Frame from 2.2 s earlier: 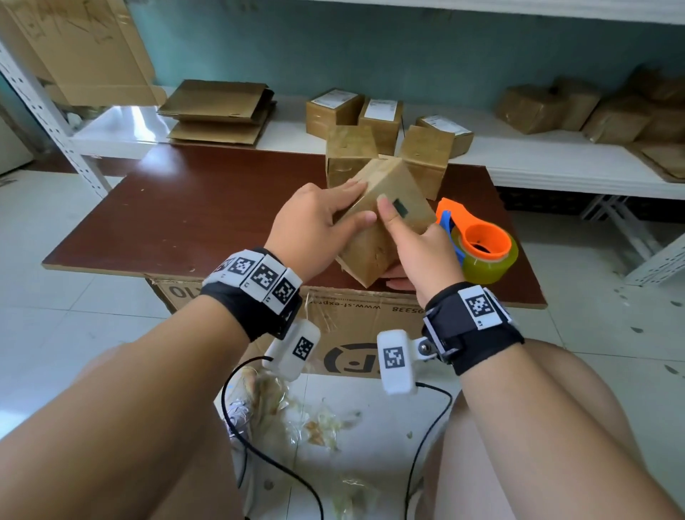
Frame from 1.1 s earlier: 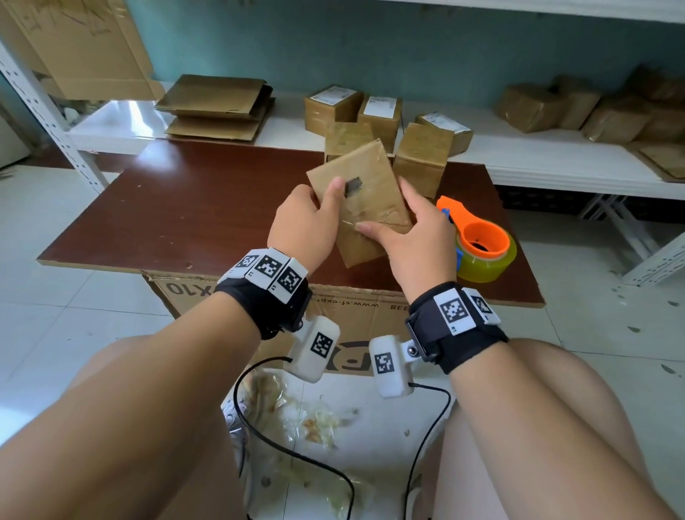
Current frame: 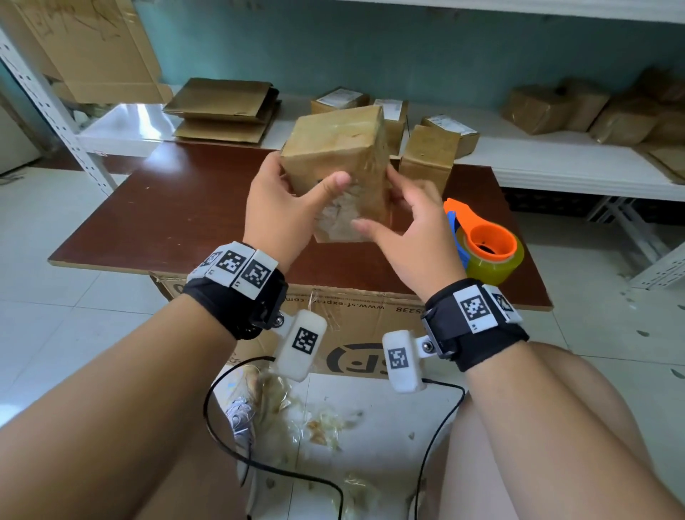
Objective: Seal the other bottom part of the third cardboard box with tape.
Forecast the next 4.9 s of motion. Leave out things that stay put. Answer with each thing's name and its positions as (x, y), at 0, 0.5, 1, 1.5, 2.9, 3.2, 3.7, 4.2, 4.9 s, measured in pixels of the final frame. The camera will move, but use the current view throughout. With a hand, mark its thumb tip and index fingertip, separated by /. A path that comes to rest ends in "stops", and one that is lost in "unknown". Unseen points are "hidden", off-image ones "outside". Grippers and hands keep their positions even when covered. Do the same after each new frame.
small taped cardboard box with a dark mark: (338, 172) (334, 204) (346, 208) (374, 201) (386, 209) (369, 211) (365, 213) (361, 212) (352, 216)
left hand: (347, 172)/(310, 154) (324, 174)/(308, 192) (334, 185)/(316, 158) (358, 191)/(339, 164) (354, 188)/(347, 164) (353, 188)/(339, 163) (340, 180)/(341, 170) (357, 198)/(340, 157) (346, 188)/(337, 163)
right hand: (359, 219)/(392, 168) (367, 211)/(378, 180) (368, 206)/(376, 185) (373, 196)/(436, 182) (388, 195)/(432, 196) (404, 194)/(426, 196) (388, 209)/(423, 204) (373, 195)/(398, 200) (365, 192)/(378, 216)

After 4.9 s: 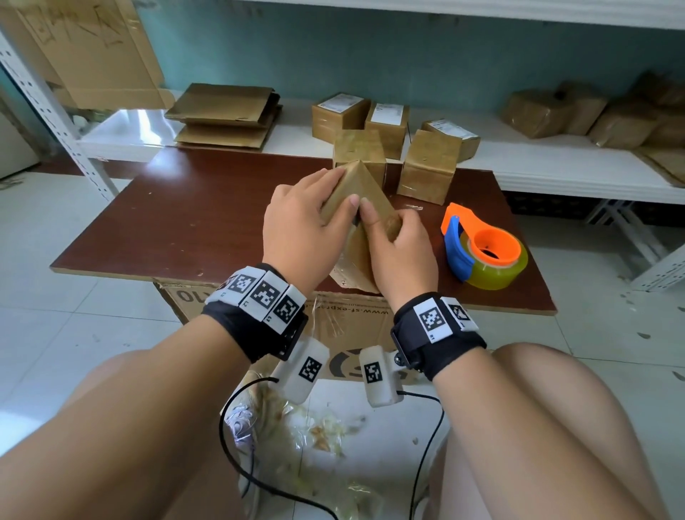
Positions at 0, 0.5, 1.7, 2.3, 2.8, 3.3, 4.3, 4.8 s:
small taped cardboard box with a dark mark: (358, 223) (356, 223) (353, 211) (344, 207) (348, 216) (342, 226) (340, 193) (335, 176)
left hand: (352, 195)/(342, 170) (346, 190)/(336, 168) (376, 223)/(332, 172) (319, 180)/(304, 163) (327, 183)/(312, 179) (329, 176)/(286, 161) (315, 187)/(321, 206) (324, 178)/(327, 181)
right hand: (371, 199)/(383, 222) (361, 202)/(383, 226) (400, 191)/(406, 191) (346, 206)/(391, 183) (374, 205)/(408, 185) (347, 231)/(363, 230) (368, 199)/(369, 209) (372, 189)/(373, 204)

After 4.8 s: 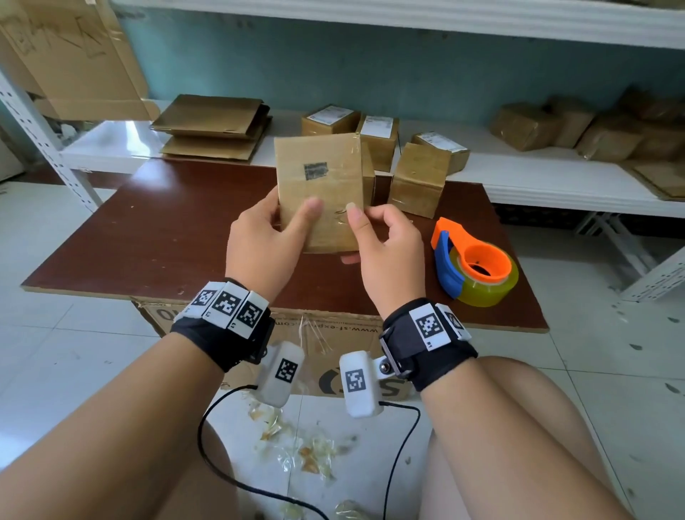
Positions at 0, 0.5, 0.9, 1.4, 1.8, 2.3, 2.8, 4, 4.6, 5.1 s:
small taped cardboard box with a dark mark: (319, 193) (319, 201) (326, 202) (327, 192) (361, 209) (336, 192) (306, 206) (262, 210) (236, 137) (268, 152)
left hand: (308, 196)/(312, 198) (293, 202)/(296, 182) (317, 208)/(309, 186) (313, 202)/(306, 170) (356, 251)/(331, 183) (327, 221)/(311, 184) (283, 207)/(288, 208) (233, 198)/(242, 205) (207, 127)/(218, 122) (243, 144)/(249, 143)
right hand: (357, 207)/(359, 221) (332, 230)/(355, 226) (332, 230)/(360, 231) (333, 233)/(368, 230) (342, 215)/(382, 223) (368, 198)/(360, 194) (312, 192)/(327, 186) (270, 172)/(288, 194) (249, 91)/(255, 126) (285, 105)/(300, 135)

